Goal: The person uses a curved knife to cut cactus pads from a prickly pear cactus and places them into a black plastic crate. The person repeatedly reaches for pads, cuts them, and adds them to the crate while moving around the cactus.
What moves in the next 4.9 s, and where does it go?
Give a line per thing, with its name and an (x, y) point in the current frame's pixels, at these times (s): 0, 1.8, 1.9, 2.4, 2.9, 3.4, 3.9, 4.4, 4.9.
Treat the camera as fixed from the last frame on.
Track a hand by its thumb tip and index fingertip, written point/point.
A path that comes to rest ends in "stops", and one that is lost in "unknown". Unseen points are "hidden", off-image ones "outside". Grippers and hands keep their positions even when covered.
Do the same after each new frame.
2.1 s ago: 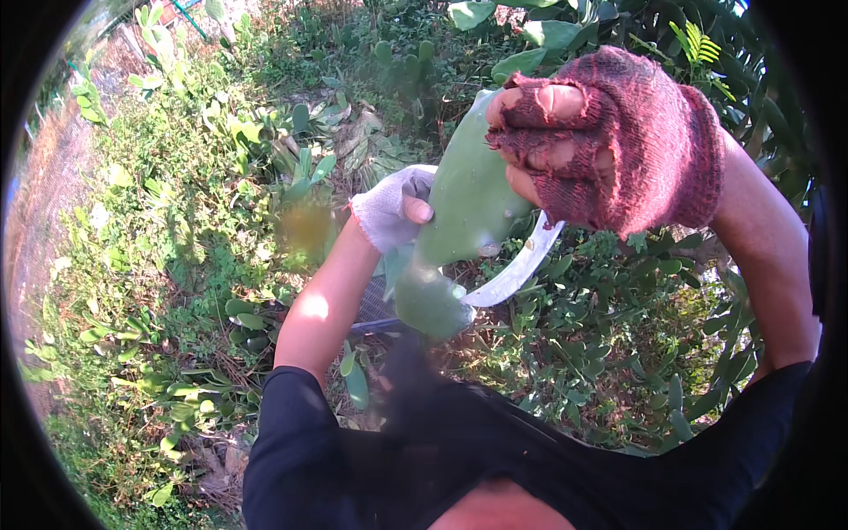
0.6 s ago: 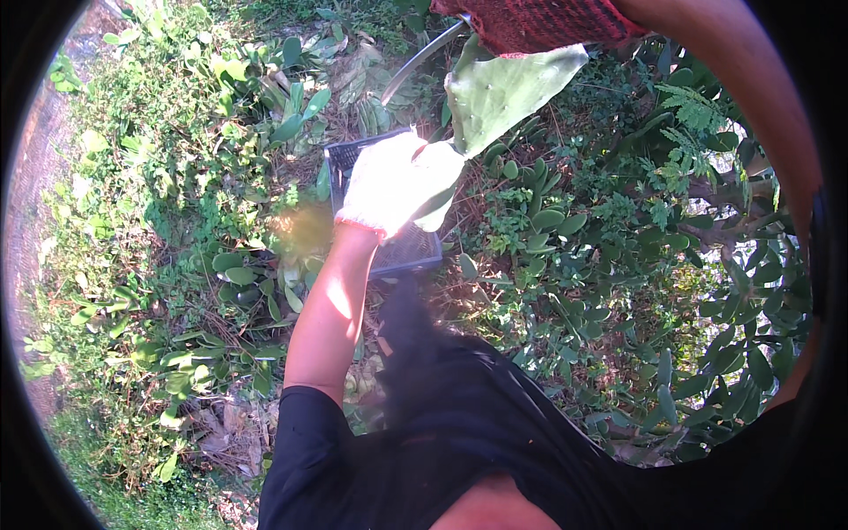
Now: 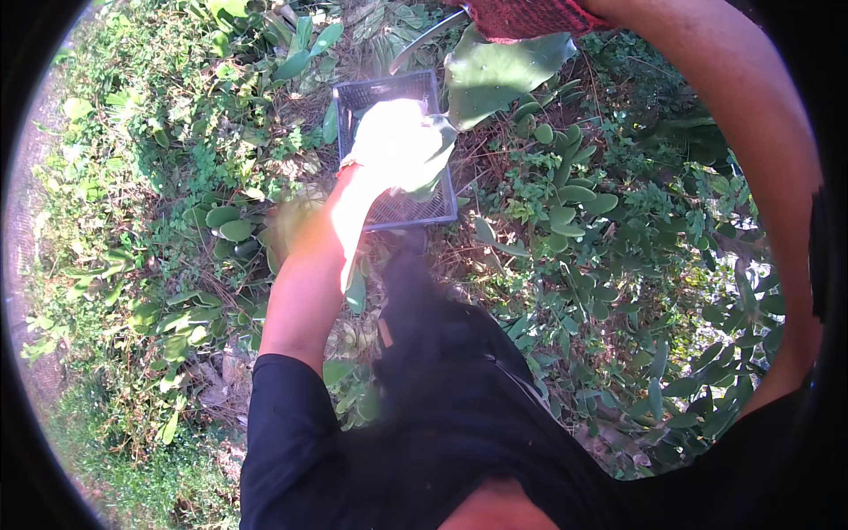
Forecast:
curved knife: (431, 33) (399, 170) (399, 170) (402, 173) (393, 168) (380, 169) stops
broad cactus pad: (501, 74) (401, 143) (400, 143) (401, 145) (392, 142) (370, 143) stops
thick elongated cactus pad: (428, 166) (385, 189) (385, 189) (385, 185) (382, 187) stops
left hand: (443, 141)/(432, 133) (388, 171)/(381, 171) (389, 172)/(381, 171) (391, 167)/(390, 168) (381, 166)/(377, 169) (370, 171)/(363, 173) stops
right hand: (484, 87)/(483, 69) (409, 188)/(401, 171) (408, 190)/(401, 172) (414, 196)/(404, 176) (405, 189)/(400, 173) (396, 187)/(384, 170) (396, 179)/(385, 171) (396, 186)/(383, 173) (396, 187)/(384, 172)

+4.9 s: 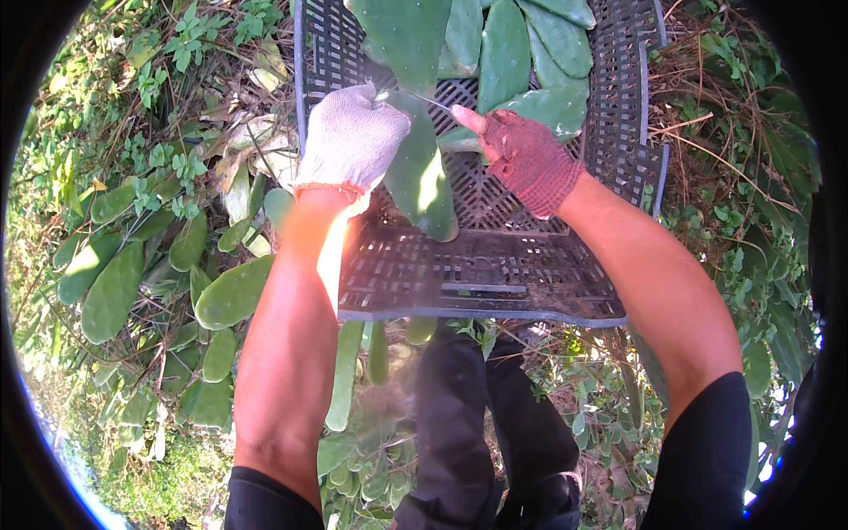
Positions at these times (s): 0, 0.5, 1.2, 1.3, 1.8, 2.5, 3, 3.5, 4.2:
curved knife: (440, 105) (445, 107) (466, 117) (472, 120) (469, 124) (478, 127) (476, 137) (473, 134) (458, 109)
broad cactus pad: (404, 32) (414, 42) (429, 37) (440, 41) (438, 41) (460, 39) (440, 43) (442, 43) (447, 36)
thick elongated cactus pad: (420, 172) (421, 175) (430, 180) (435, 182) (438, 185) (437, 186) (435, 189) (433, 192) (442, 195)
left hand: (393, 115)/(383, 118) (397, 115)/(382, 118) (419, 120)/(398, 118) (422, 125)/(397, 126) (423, 134)/(396, 133) (413, 122)/(404, 124) (420, 125)/(393, 121) (424, 125)/(397, 124) (430, 129)/(402, 133)
right hand: (479, 158)/(449, 108) (493, 145)/(460, 103) (499, 155)/(507, 138) (507, 160)/(515, 149) (507, 161)/(509, 156) (491, 153)/(489, 141) (486, 174)/(485, 158) (479, 168)/(484, 152) (489, 142)/(494, 138)

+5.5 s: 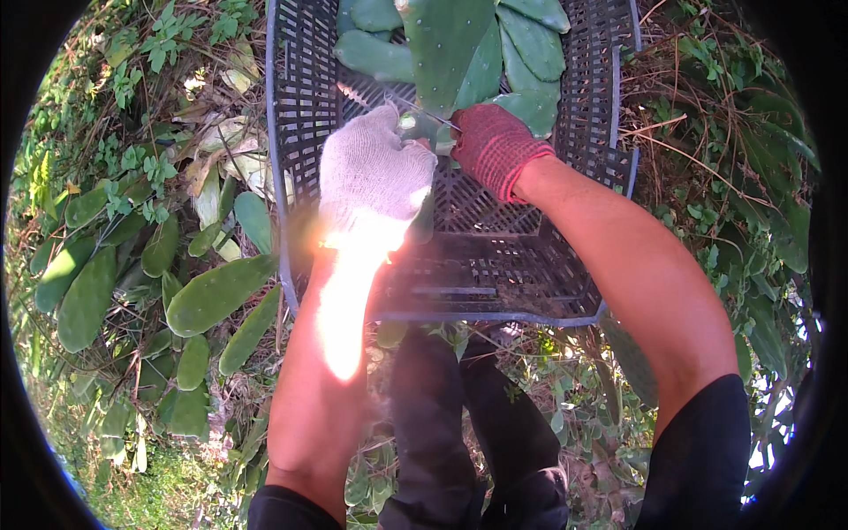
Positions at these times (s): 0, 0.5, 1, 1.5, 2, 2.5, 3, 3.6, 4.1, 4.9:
curved knife: (435, 118) (450, 138) (455, 151) (461, 164) (466, 179) (549, 239) (539, 344) (520, 409) (547, 485) (617, 491)
broad cactus pad: (447, 42) (468, 39) (608, 105) (648, 204) (589, 110) (481, 36) stops
thick elongated cactus pad: (423, 205) (425, 154) (451, 186) (449, 222) (435, 213) (387, 227) (391, 183) (383, 146) stops
left hand: (421, 140)/(403, 140) (428, 164)/(403, 159) (478, 231)/(467, 200) (490, 278)/(485, 240) (455, 251)/(443, 215) (355, 265)/(340, 239) (350, 151)/(351, 140) (440, 311)/(431, 266) (454, 523)/(444, 500) (330, 528)/(335, 519)
right hand: (457, 145)/(454, 129) (466, 159)/(467, 151) (472, 184)/(462, 157) (491, 224)/(491, 192) (470, 199)/(479, 181) (500, 283)/(510, 250) (498, 374)/(510, 342) (493, 437)/(504, 405) (531, 511)/(538, 485) (600, 502)/(604, 499)

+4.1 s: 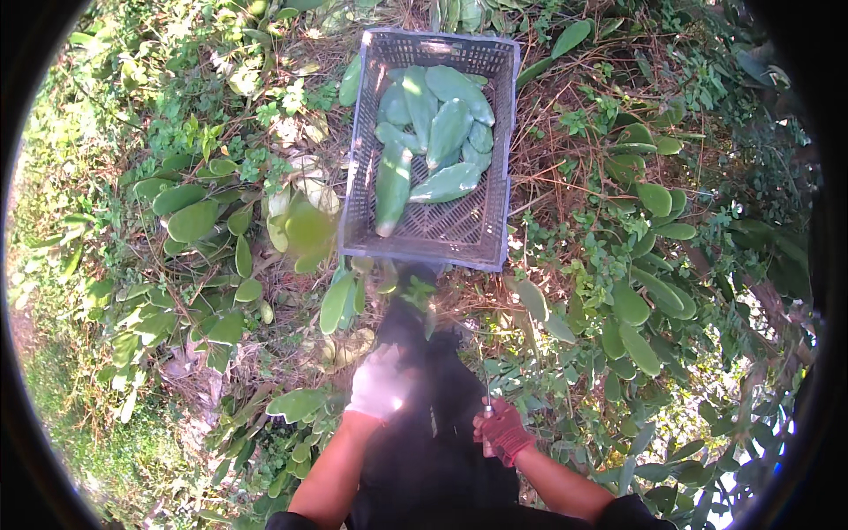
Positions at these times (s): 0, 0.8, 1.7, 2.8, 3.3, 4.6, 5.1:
curved knife: (486, 397) (562, 441) hidden hidden hidden hidden (382, 462)
left hand: (412, 373)/(407, 348) (319, 417)/(324, 415) (312, 376)/(320, 378) (361, 326)/(361, 327) (395, 335)/(395, 335) (503, 314)/(495, 316) (551, 323)/(545, 317)
right hand: (475, 420)/(480, 400) (548, 453)/(552, 451) (499, 469)/(497, 467) (479, 474)/(475, 470) (474, 476)/(469, 473) (383, 469)/(383, 465) (370, 457)/(367, 457)

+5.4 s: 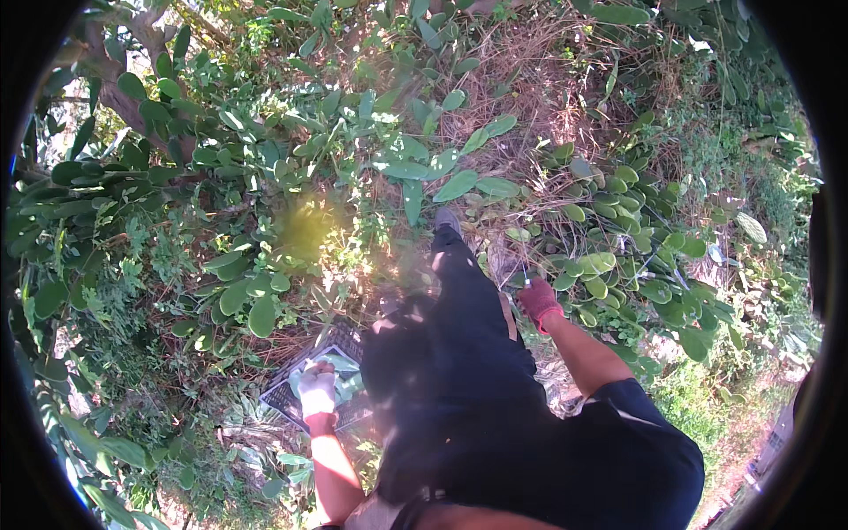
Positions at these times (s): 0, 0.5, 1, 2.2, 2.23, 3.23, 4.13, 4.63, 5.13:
curved knife: (525, 274) (449, 217) (449, 230) (448, 225) (448, 223) (458, 218) (453, 210) (438, 168) (451, 206)
long narrow cactus pad: (412, 199) (412, 199) (412, 199) (433, 191) (436, 186) (435, 173) stops
large oval cactus pad: (405, 170) (405, 170) (405, 170) (405, 170) (405, 170) (405, 170) (416, 177) (416, 190) (430, 241)
left hand: (328, 368)/(329, 367) (408, 226)/(410, 228) (412, 222)/(411, 225) (431, 214)/(425, 216) (427, 206)/(418, 207) (384, 177)/(382, 168) (409, 208)/(409, 199) (400, 226)/(402, 215) (424, 266)/(425, 262)
right hand: (519, 293)/(523, 288) (443, 236)/(443, 232) (433, 247)/(435, 242) (432, 240)/(435, 238) (433, 238)/(435, 236) (439, 227)/(440, 226) (439, 218)/(439, 219) (425, 182)/(421, 182) (444, 225)/(438, 224)

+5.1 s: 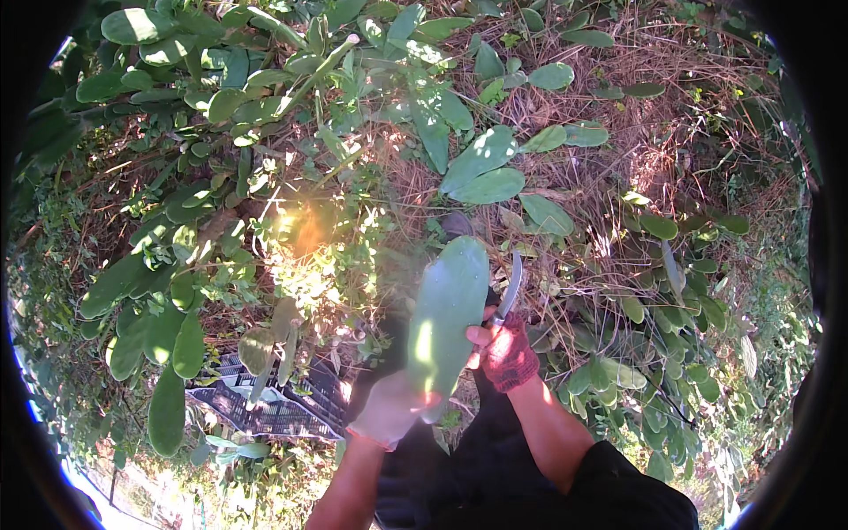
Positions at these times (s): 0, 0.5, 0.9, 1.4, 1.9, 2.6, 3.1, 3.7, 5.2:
curved knife: (509, 294) (564, 276) (572, 295) (579, 290) (560, 296) (570, 301) (575, 297) (577, 295) (639, 341)
long narrow cactus pad: (470, 164) (470, 164) (470, 164) (470, 164) (470, 164) (470, 164) (452, 143) (416, 116) (416, 116)
large oval cactus pad: (447, 325) (499, 293) (513, 319) (522, 318) (503, 304) (505, 313) (511, 311) (511, 309) (521, 323)
long oval cactus pad: (429, 129) (429, 129) (429, 129) (429, 129) (432, 172) (518, 252) (534, 241) (534, 236) (555, 326)
cactus pad with small offshoot: (501, 148) (501, 148) (501, 148) (501, 148) (501, 148) (501, 148) (501, 148) (489, 154) (539, 439)
left hand: (430, 395)/(433, 383) (415, 265)/(414, 253) (432, 172)/(427, 171) (439, 161)/(436, 163) (431, 245)/(429, 232) (446, 189)/(434, 179) (429, 174)/(428, 166) (452, 168)/(440, 160) (353, 454)/(391, 391)
right hand: (485, 326)/(474, 317) (512, 299)/(518, 284) (525, 304)/(529, 296) (528, 296)/(531, 289) (517, 304)/(528, 298) (522, 309)/(527, 297) (533, 300)/(528, 289) (534, 296)/(527, 289) (577, 375)/(577, 346)

